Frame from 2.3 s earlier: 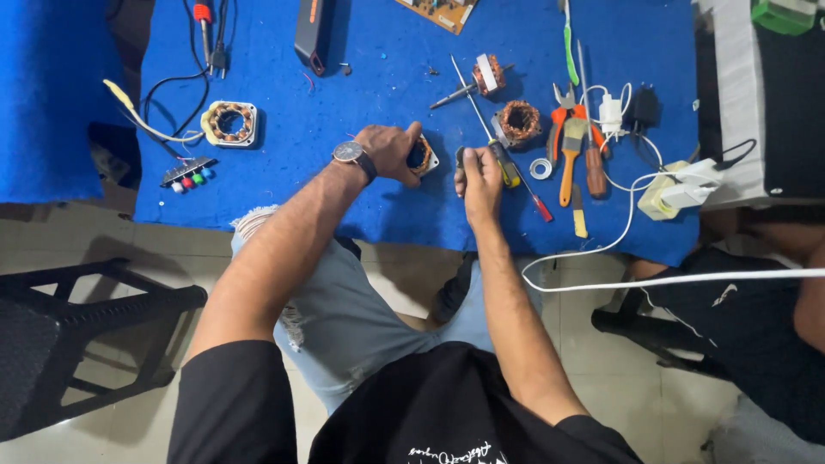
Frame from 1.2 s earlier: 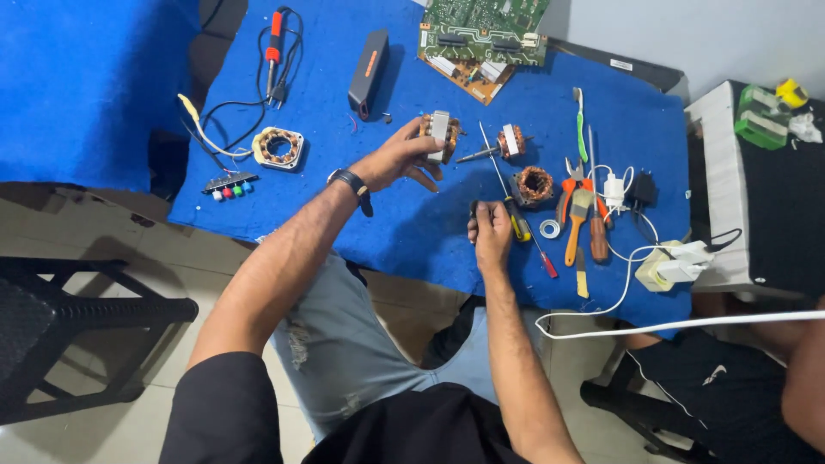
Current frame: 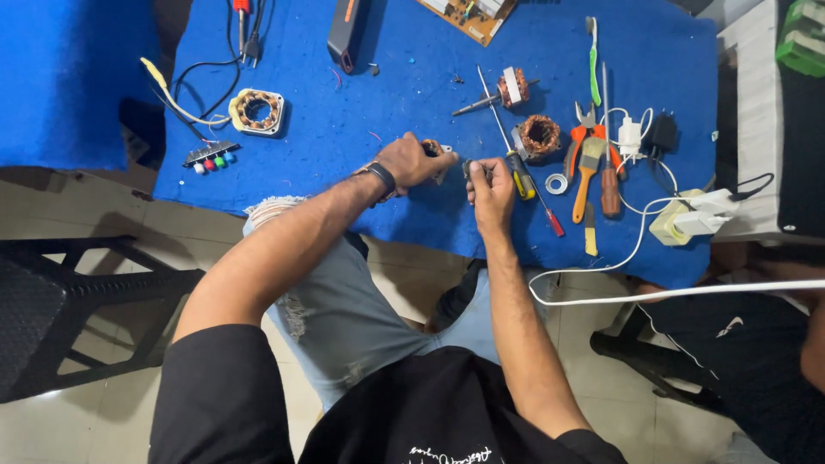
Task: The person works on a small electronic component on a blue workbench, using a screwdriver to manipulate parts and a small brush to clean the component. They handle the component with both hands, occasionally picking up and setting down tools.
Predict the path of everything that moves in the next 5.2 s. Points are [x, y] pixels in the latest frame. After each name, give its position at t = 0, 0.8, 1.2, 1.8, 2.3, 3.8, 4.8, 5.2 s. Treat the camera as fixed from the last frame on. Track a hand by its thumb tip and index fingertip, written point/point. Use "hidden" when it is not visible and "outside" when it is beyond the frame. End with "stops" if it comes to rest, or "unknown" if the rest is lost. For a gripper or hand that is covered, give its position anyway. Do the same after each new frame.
square motor stator with copper windings: [436, 157] [445, 174] [443, 174] [440, 175] [446, 175] [446, 173] [439, 157] [437, 158]
small folded piece of sandpaper: [467, 170] [471, 176] [469, 163] [458, 151] [465, 164] [488, 136] [523, 169] [524, 168]
left hand: [472, 162]/[416, 161] [438, 204]/[446, 154] [436, 203]/[449, 153] [433, 199]/[448, 156] [441, 200]/[450, 154] [437, 199]/[450, 154] [425, 191]/[448, 129] [414, 190]/[446, 138]
right hand: [474, 163]/[471, 170] [461, 172]/[465, 170] [458, 158]/[464, 158] [455, 152]/[462, 152] [461, 166]/[469, 169] [477, 127]/[480, 138] [528, 157]/[500, 163] [529, 159]/[501, 163]

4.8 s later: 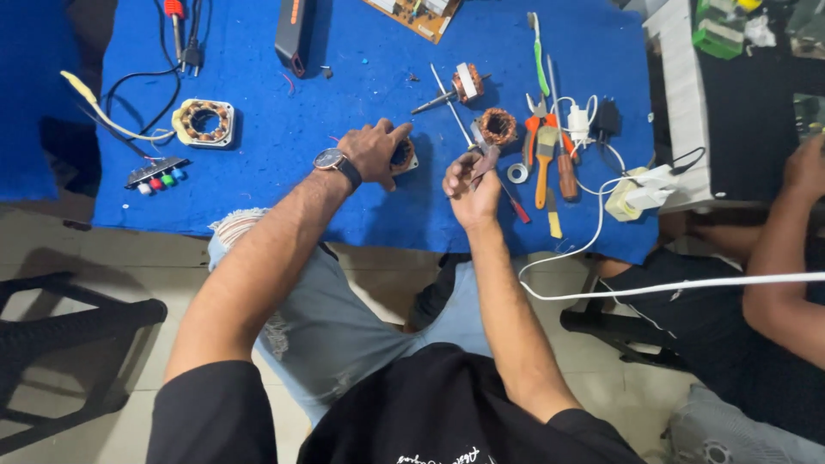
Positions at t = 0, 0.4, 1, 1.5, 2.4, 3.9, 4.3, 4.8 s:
left hand: [392, 191]/[407, 128] [381, 191]/[407, 137] [395, 148]/[371, 147] [397, 182]/[391, 170] [393, 139]/[382, 144] [378, 160]/[374, 153] [404, 146]/[378, 154] [391, 157]/[375, 155]

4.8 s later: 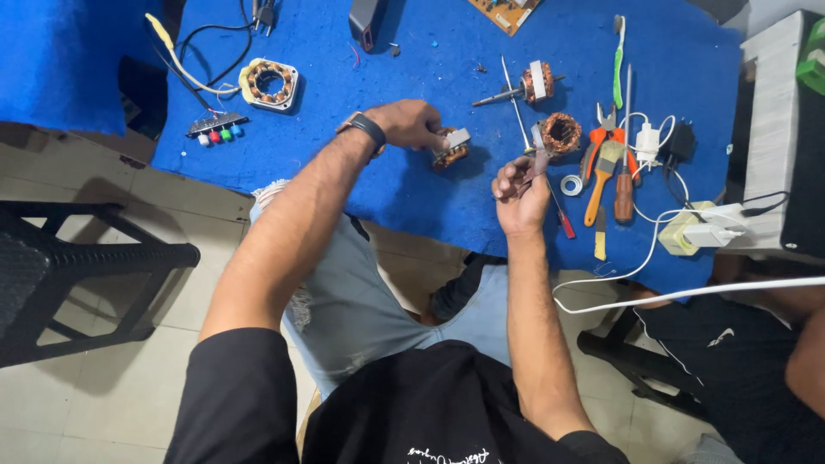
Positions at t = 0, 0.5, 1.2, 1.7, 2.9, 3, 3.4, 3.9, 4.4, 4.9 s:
left hand: [449, 147]/[431, 143] [472, 139]/[437, 147] [444, 152]/[427, 149] [473, 124]/[436, 143] [456, 148]/[444, 126] [448, 151]/[439, 128] [470, 143]/[464, 97] [455, 151]/[453, 124] [474, 141]/[465, 113] [453, 152]/[460, 123]

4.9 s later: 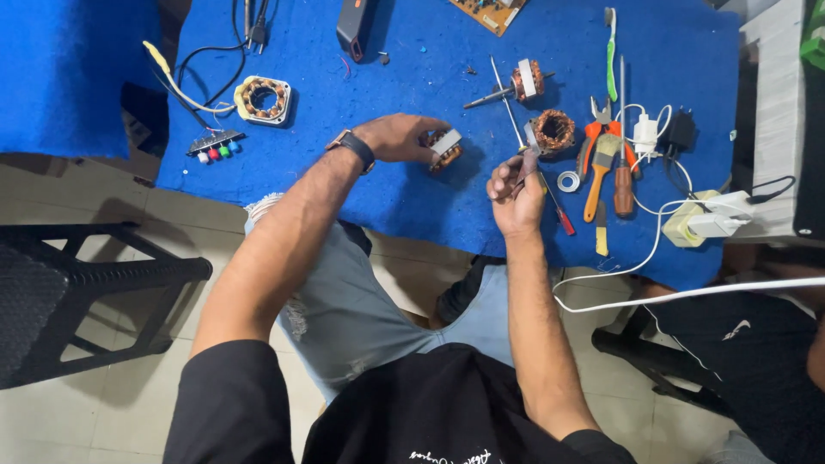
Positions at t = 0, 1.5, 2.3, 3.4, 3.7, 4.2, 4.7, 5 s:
square motor stator with copper windings: [443, 147] [449, 150] [449, 160] [440, 161] stops
small folded piece of sandpaper: [528, 162] [527, 160] [527, 161] [519, 164] [467, 164] [451, 153] [450, 169] [450, 175]
left hand: [442, 156]/[448, 127] [468, 134]/[457, 133] [461, 171]/[460, 142] [419, 186]/[448, 141] [425, 198]/[451, 134] [426, 195]/[443, 149] stops
right hand: [535, 154]/[511, 160] [533, 153]/[510, 160] [535, 152]/[512, 160] [523, 152]/[507, 161] [466, 164]/[468, 170] [443, 147]/[456, 155] [439, 163]/[452, 170] [437, 169]/[451, 177]

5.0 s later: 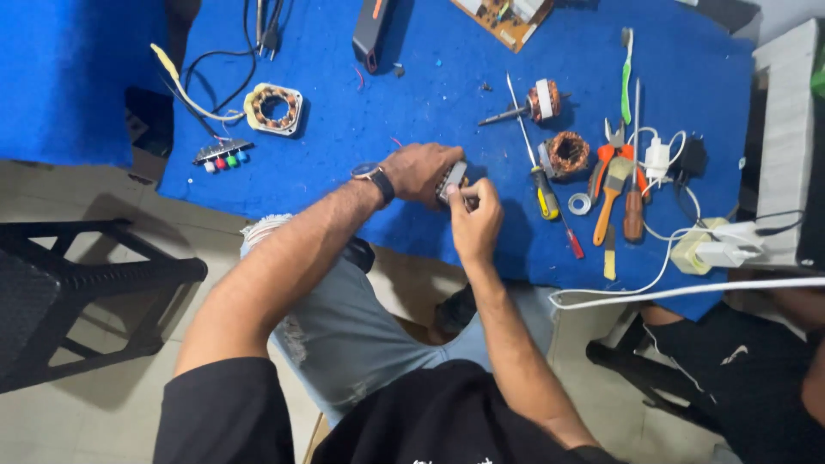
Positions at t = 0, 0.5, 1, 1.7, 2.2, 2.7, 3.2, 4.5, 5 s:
small folded piece of sandpaper: [464, 195] [475, 164] [467, 192] [469, 188] [476, 172] [475, 171] [469, 188] [466, 193] [474, 166]
right hand: [451, 189]/[464, 197] [465, 155]/[478, 164] [455, 187]/[469, 195] [457, 184]/[470, 194] [466, 163]/[478, 177] [465, 164]/[477, 174] [459, 179]/[471, 192] [452, 187]/[466, 196] [461, 161]/[474, 169]

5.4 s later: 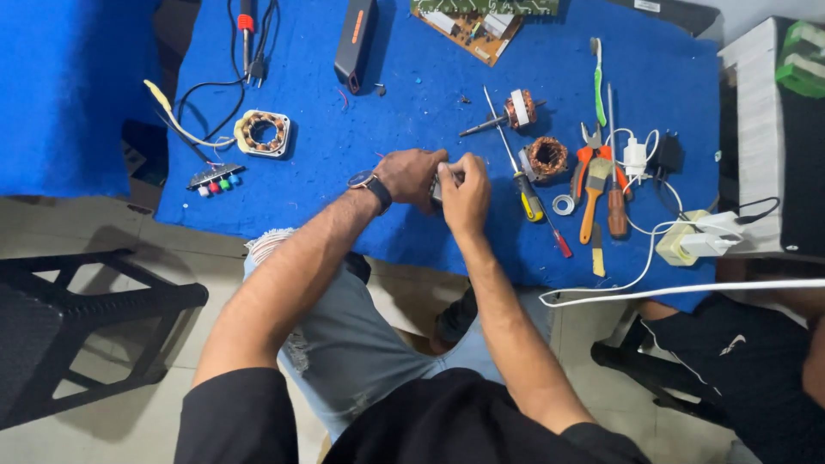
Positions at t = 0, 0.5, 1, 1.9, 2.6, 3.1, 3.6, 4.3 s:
square motor stator with copper windings: [438, 186] [442, 183] [440, 187] [443, 179] [442, 176] [441, 173] [440, 172] [425, 139]
small folded piece of sandpaper: [454, 173] [448, 197] [458, 172] [452, 192] [453, 188] [458, 140] [468, 168] [463, 171]
left hand: [430, 213]/[446, 162] [427, 214]/[443, 169] [430, 212]/[445, 166] [433, 212]/[441, 169] [433, 210]/[441, 166] [435, 209]/[438, 160] [437, 207]/[451, 138] [439, 139]/[431, 111]
right hand: [441, 166]/[454, 172] [434, 193]/[449, 200] [445, 165]/[458, 174] [438, 188]/[452, 198] [439, 182]/[452, 192] [448, 137]/[463, 143] [469, 163]/[474, 170] [466, 168]/[471, 176]

